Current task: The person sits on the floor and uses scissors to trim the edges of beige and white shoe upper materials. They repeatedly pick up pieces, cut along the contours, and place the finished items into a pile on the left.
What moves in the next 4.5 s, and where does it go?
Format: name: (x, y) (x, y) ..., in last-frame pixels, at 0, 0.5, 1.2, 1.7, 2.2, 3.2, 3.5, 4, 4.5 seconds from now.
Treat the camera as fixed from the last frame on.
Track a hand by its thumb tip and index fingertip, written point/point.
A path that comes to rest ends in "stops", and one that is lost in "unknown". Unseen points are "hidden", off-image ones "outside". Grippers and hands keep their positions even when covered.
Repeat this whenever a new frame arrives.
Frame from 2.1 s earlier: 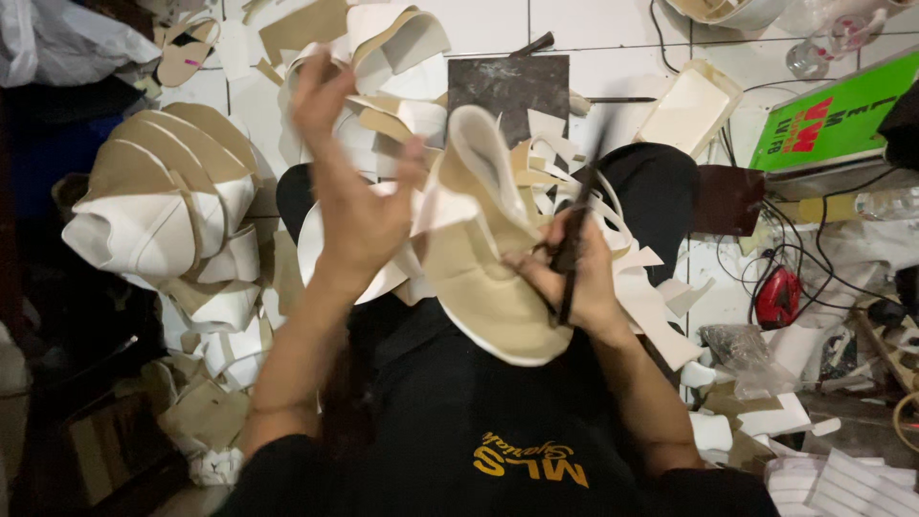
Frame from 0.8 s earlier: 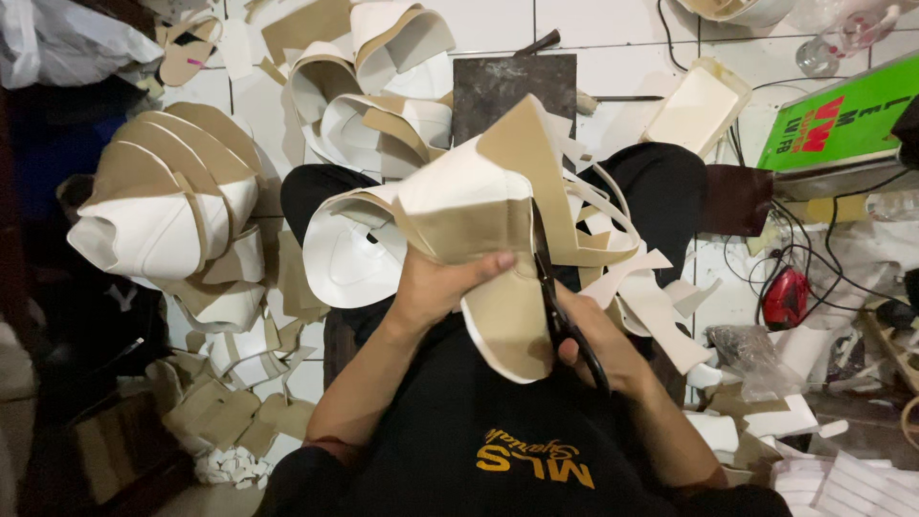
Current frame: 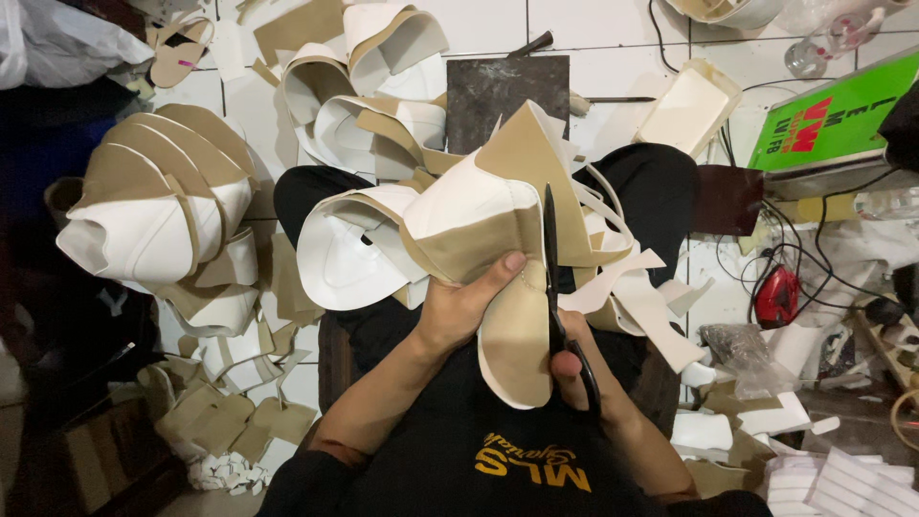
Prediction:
large black scissors: (556, 309) (565, 319) (569, 329) (567, 323) (574, 332) (602, 334) (601, 328) (580, 344) (567, 349)
beige and white shoe upper: (491, 237) (503, 254) (486, 218) (483, 234) (497, 259) (523, 271) (509, 251) (497, 263) (490, 270)
left hand: (522, 267)/(513, 230) (524, 282)/(524, 251) (477, 256)/(484, 205) (483, 270)/(494, 225) (426, 316)/(475, 245) (501, 285)/(511, 248) (517, 250)/(519, 209) (516, 260)/(507, 219) (505, 260)/(500, 220)
right hand: (577, 370)/(529, 366) (582, 378)/(507, 306) (621, 411)/(571, 387) (619, 407)/(571, 380) (639, 405)/(578, 385) (634, 411)/(576, 383) (671, 404)/(590, 376) (614, 413)/(568, 382) (606, 410)/(568, 390)

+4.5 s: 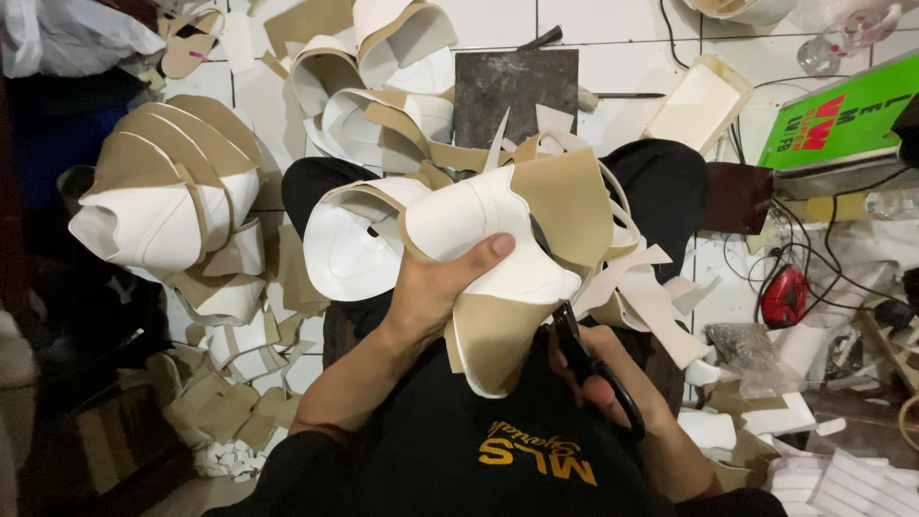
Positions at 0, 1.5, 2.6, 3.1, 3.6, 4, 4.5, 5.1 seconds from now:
beige and white shoe upper: (495, 258) (499, 270) (462, 251) (458, 260) (461, 266) (463, 275) (467, 279) (489, 272)
left hand: (511, 249)/(506, 209) (510, 258)/(506, 223) (473, 256)/(447, 201) (475, 253)/(468, 214) (478, 263)/(466, 211) (482, 266)/(474, 219) (487, 281)/(482, 238) (512, 292)/(495, 245)
right hand: (609, 399)/(572, 382) (556, 387)/(554, 376) (605, 407)/(567, 387) (593, 403)/(566, 387) (610, 411)/(573, 394) (598, 410)/(570, 393) (612, 409)/(566, 386) (611, 427)/(542, 371)

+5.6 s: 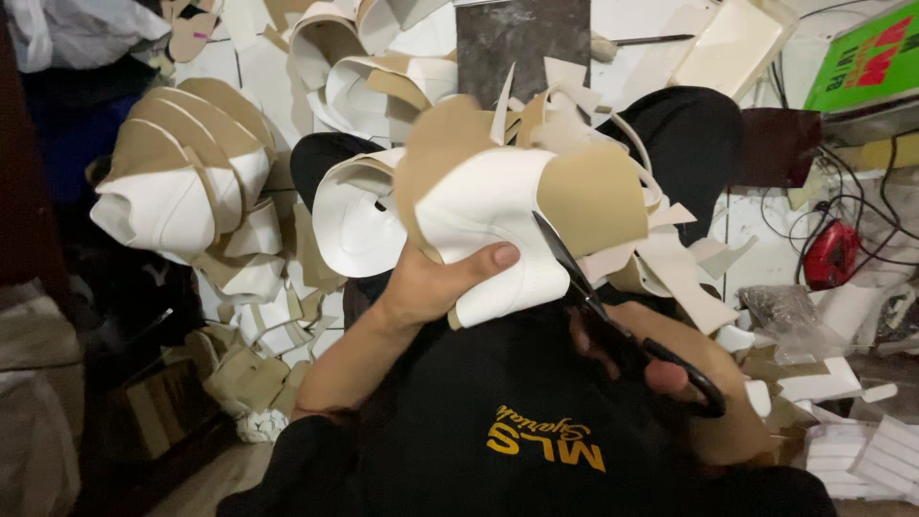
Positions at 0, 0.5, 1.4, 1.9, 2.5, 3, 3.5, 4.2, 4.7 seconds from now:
large black scissors: (600, 313) (586, 308) (589, 295) (574, 297) (574, 302) (579, 304) (590, 298) (582, 308) (601, 311)
beige and white shoe upper: (491, 218) (468, 215) (478, 209) (462, 206) (482, 213) (486, 216) (485, 221) stops
left hand: (515, 266)/(503, 198) (508, 268)/(477, 204) (509, 233)/(489, 170) (480, 214)/(460, 167) (508, 220)/(494, 183) (511, 229)/(491, 187) (517, 239)/(506, 190) (503, 258)/(495, 191) (484, 245)/(488, 193)
right hand: (666, 389)/(583, 361) (634, 399)/(557, 340) (628, 390)/(587, 340) (598, 390)/(581, 337) (595, 383)/(571, 341) (585, 384)/(570, 331) (571, 320)/(575, 334) (628, 388)/(599, 366) (665, 376)/(615, 354)

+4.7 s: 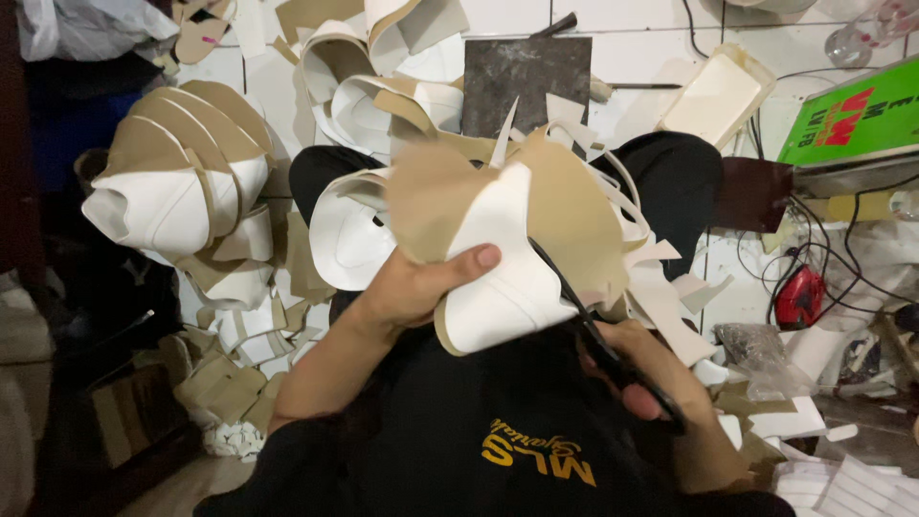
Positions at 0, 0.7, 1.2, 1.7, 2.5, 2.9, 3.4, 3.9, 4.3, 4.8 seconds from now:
large black scissors: (596, 337) (587, 346) (583, 353) (606, 326) (589, 326) (570, 324) (572, 323) (582, 319) (577, 336) (561, 346)
beige and white shoe upper: (485, 241) (465, 228) (467, 243) (492, 249) (458, 244) (443, 183) (461, 183) (454, 191) (434, 177) (416, 170)
left hand: (490, 267)/(494, 217) (502, 271)/(496, 223) (525, 287)/(518, 242) (463, 263)/(486, 222) (506, 281)/(517, 245) (480, 252)/(471, 203) (494, 275)/(491, 222) (478, 271)/(476, 211) (468, 260)/(461, 197) (453, 240)/(457, 195)
right hand: (658, 403)/(605, 380) (626, 412)/(598, 383) (608, 407)/(566, 375) (588, 385)/(588, 367) (554, 353)/(556, 359) (600, 395)/(559, 362) (618, 407)/(571, 370) (604, 385)/(581, 372) (645, 370)/(569, 381) (623, 417)/(562, 395)

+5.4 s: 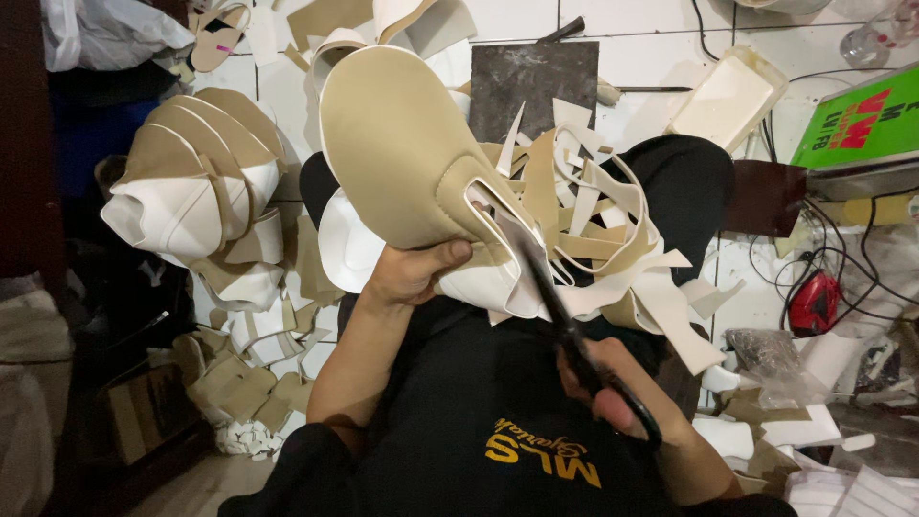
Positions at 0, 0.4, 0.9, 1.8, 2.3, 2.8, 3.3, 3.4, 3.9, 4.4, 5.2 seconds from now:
large black scissors: (567, 333) (672, 236) (636, 249) (602, 228) (634, 241) (593, 248) (615, 202) (619, 199) (579, 303) (549, 287) (544, 290)
beige and white shoe upper: (428, 180) (486, 216) (511, 242) (106, 241) (115, 196) (139, 204) stops
beige and white shoe upper: (353, 244) (353, 244) (353, 244) (353, 244) (353, 244) (362, 222) (456, 245) (466, 234) (420, 192) (453, 221) (460, 227)
left hand: (465, 256)/(470, 214) (436, 198)/(487, 188) (476, 248)/(480, 256) (207, 308)/(111, 339) (173, 221)/(118, 223) (442, 239)/(436, 234) (412, 229)/(435, 205) (434, 250)/(470, 212) (406, 201)/(413, 174) (502, 254)/(485, 218) (514, 251)/(501, 222)
right hand: (622, 412)/(585, 395) (582, 307)/(616, 244) (603, 252)/(607, 235) (519, 290)/(550, 269) (559, 282)/(576, 277) (565, 287)/(578, 259) (509, 280)/(570, 236) (517, 251)/(578, 230) (557, 347)/(568, 288) (544, 332)/(534, 296) (556, 361)/(506, 313)

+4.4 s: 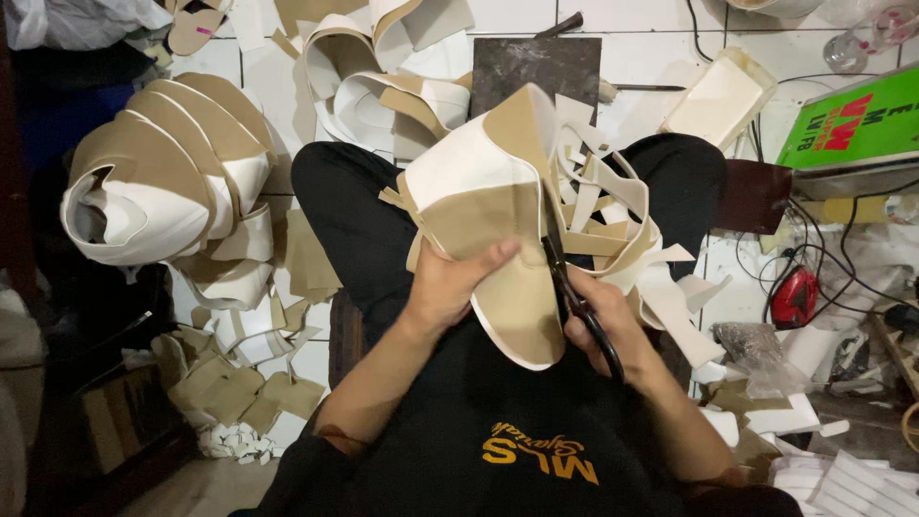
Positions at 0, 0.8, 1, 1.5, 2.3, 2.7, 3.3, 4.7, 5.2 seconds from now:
large black scissors: (563, 284) (569, 288) (573, 300) (570, 304) (574, 312) (586, 323) (587, 325) (591, 348) (602, 343)
beige and white shoe upper: (488, 218) (501, 225) (498, 225) (500, 215) (498, 240) (497, 230) (515, 256) (519, 276) (504, 268)
left hand: (519, 251)/(500, 215) (533, 248)/(519, 218) (496, 229)/(493, 201) (496, 242)/(500, 216) (486, 275)/(501, 233) (506, 251)/(496, 177) (519, 296)/(511, 217) (543, 285)/(547, 248) (515, 299)/(534, 246)
right hand: (561, 330)/(545, 293) (590, 360)/(524, 311) (598, 389)/(562, 357) (598, 390)/(539, 334) (626, 403)/(568, 361) (641, 414)/(582, 373) (633, 408)/(577, 372) (647, 411)/(582, 380) (663, 424)/(621, 397)

